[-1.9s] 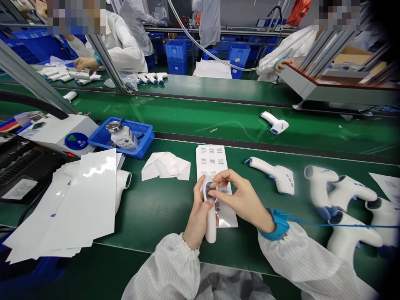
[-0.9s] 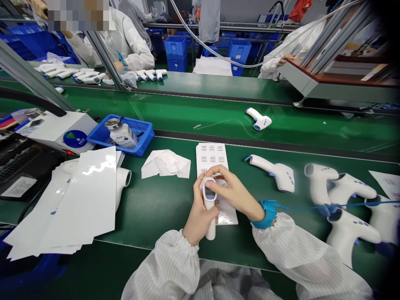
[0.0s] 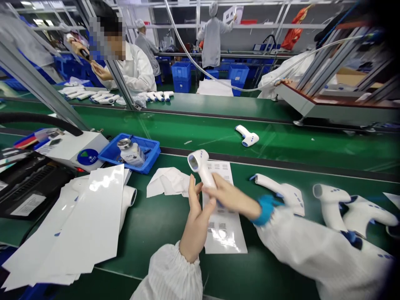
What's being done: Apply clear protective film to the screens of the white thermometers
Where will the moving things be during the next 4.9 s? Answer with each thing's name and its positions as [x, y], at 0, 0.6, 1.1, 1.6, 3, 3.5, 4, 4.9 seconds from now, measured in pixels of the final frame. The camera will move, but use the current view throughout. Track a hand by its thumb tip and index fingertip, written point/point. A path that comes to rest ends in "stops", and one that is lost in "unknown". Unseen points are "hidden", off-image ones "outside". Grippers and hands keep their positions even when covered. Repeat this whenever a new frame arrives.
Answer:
white infrared thermometer: [202, 169] [203, 123] stops
white infrared thermometer: [247, 136] [231, 140] [226, 229] [228, 226] [225, 227] hidden hidden [224, 234]
left hand: [210, 196]/[194, 178] [197, 197]/[185, 182] [226, 210]/[206, 190] [226, 210]/[209, 190] [226, 214]/[212, 189] unknown
right hand: [202, 186]/[202, 181] [236, 150]/[235, 140] [234, 203]/[232, 202] [230, 201]/[231, 204] [224, 206]/[224, 209] [222, 201]/[222, 204] [222, 200]/[221, 204] [216, 197]/[213, 197]

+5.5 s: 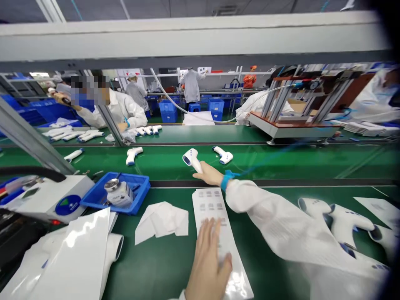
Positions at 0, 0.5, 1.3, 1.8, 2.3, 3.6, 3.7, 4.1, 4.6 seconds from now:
white infrared thermometer: [193, 160] [148, 169] stops
white infrared thermometer: [223, 155] [216, 151] [206, 277] [207, 272] [216, 269] [218, 265] [218, 265] [217, 266] [218, 269]
left hand: [225, 246]/[218, 217] [220, 247]/[214, 219] [211, 249]/[191, 227] [214, 251]/[195, 227] [224, 249]/[205, 222] unknown
right hand: [196, 174]/[200, 170] [221, 156]/[223, 152] [216, 234]/[212, 236] [216, 237]/[216, 240] [228, 255]/[229, 258] [219, 237]/[219, 240] stops

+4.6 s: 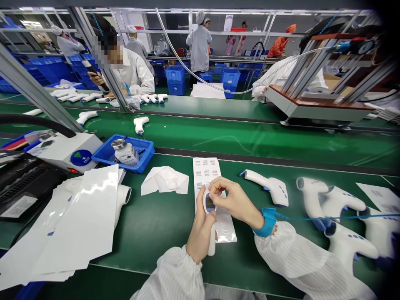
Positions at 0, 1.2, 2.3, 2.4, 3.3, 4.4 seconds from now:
white infrared thermometer: [210, 213] [210, 216] [203, 211] [206, 215] [211, 152] [164, 126]
white infrared thermometer: [269, 184] [269, 184] [269, 184] [269, 184] [269, 184] [194, 207]
left hand: [213, 207]/[202, 187] [208, 200]/[205, 188] [200, 194]/[196, 182] [209, 200]/[199, 181] [218, 210]/[203, 181] [208, 205]/[199, 183]
right hand: [213, 196]/[212, 198] [213, 196]/[212, 197] [215, 195]/[218, 190] [215, 195]/[219, 186] [210, 163]/[212, 156] [222, 202]/[216, 189]

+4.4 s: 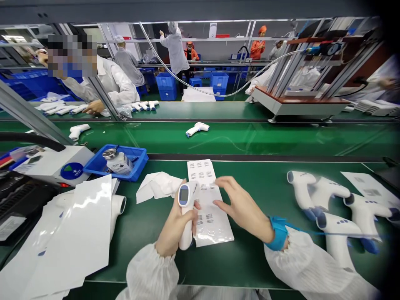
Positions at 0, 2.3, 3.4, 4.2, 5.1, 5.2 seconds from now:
white infrared thermometer: [186, 210] [67, 286] [205, 216] [205, 216] [206, 220] [206, 220]
left hand: [202, 207]/[193, 186] [112, 249]/[79, 243] [214, 216]/[199, 191] [213, 218]/[198, 192] [206, 210]/[196, 194] [207, 211]/[196, 194]
right hand: [216, 203]/[210, 190] [222, 262]/[230, 261] [210, 200]/[211, 204] stops

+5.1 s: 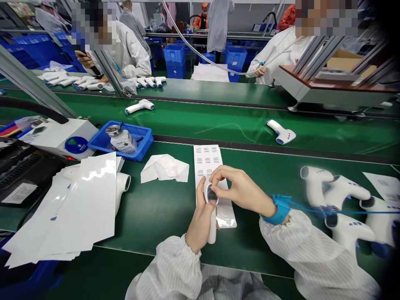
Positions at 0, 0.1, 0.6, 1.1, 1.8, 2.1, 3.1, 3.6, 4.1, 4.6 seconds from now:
white infrared thermometer: [211, 207] [211, 207] [210, 207] [205, 202] [196, 193] [197, 200] [196, 200] [190, 180] [231, 116] [225, 108]
white infrared thermometer: [281, 133] [281, 133] [281, 133] [281, 133] [281, 133] [281, 133] [281, 133] [281, 133] [281, 133] [203, 115]
left hand: [212, 197]/[201, 179] [212, 198]/[202, 179] [212, 199]/[201, 179] [203, 186]/[203, 177] [202, 190]/[195, 173] [201, 185]/[197, 173] [216, 214]/[198, 167] [208, 185]/[190, 159] [214, 194]/[217, 184] [197, 184]/[191, 166]
right hand: [216, 187]/[216, 189] [216, 187]/[216, 190] [215, 187]/[214, 190] [215, 178]/[212, 181] [212, 199]/[215, 192] [211, 190]/[215, 184] [200, 195]/[198, 177] [201, 205]/[203, 181] [235, 126]/[235, 119] [204, 124]/[207, 115]

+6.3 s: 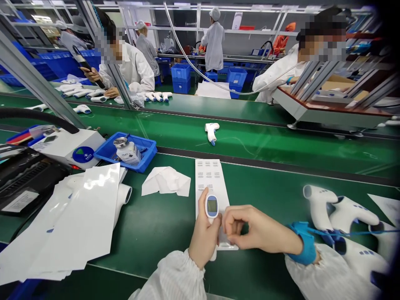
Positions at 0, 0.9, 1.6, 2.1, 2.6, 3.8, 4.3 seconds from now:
white infrared thermometer: [212, 215] [213, 215] [213, 218] [212, 218] [213, 217] [212, 219] [207, 207]
left hand: [220, 210]/[207, 187] [219, 220]/[207, 189] [217, 218]/[207, 189] [219, 218]/[205, 189] [211, 211]/[204, 191] [212, 206]/[206, 191] [205, 200]/[202, 186]
right hand: [232, 238]/[232, 241] [218, 201]/[217, 203] [217, 201]/[216, 204] [217, 201]/[216, 204] [219, 201]/[218, 203] [219, 201]/[217, 203] [218, 191]/[218, 195]

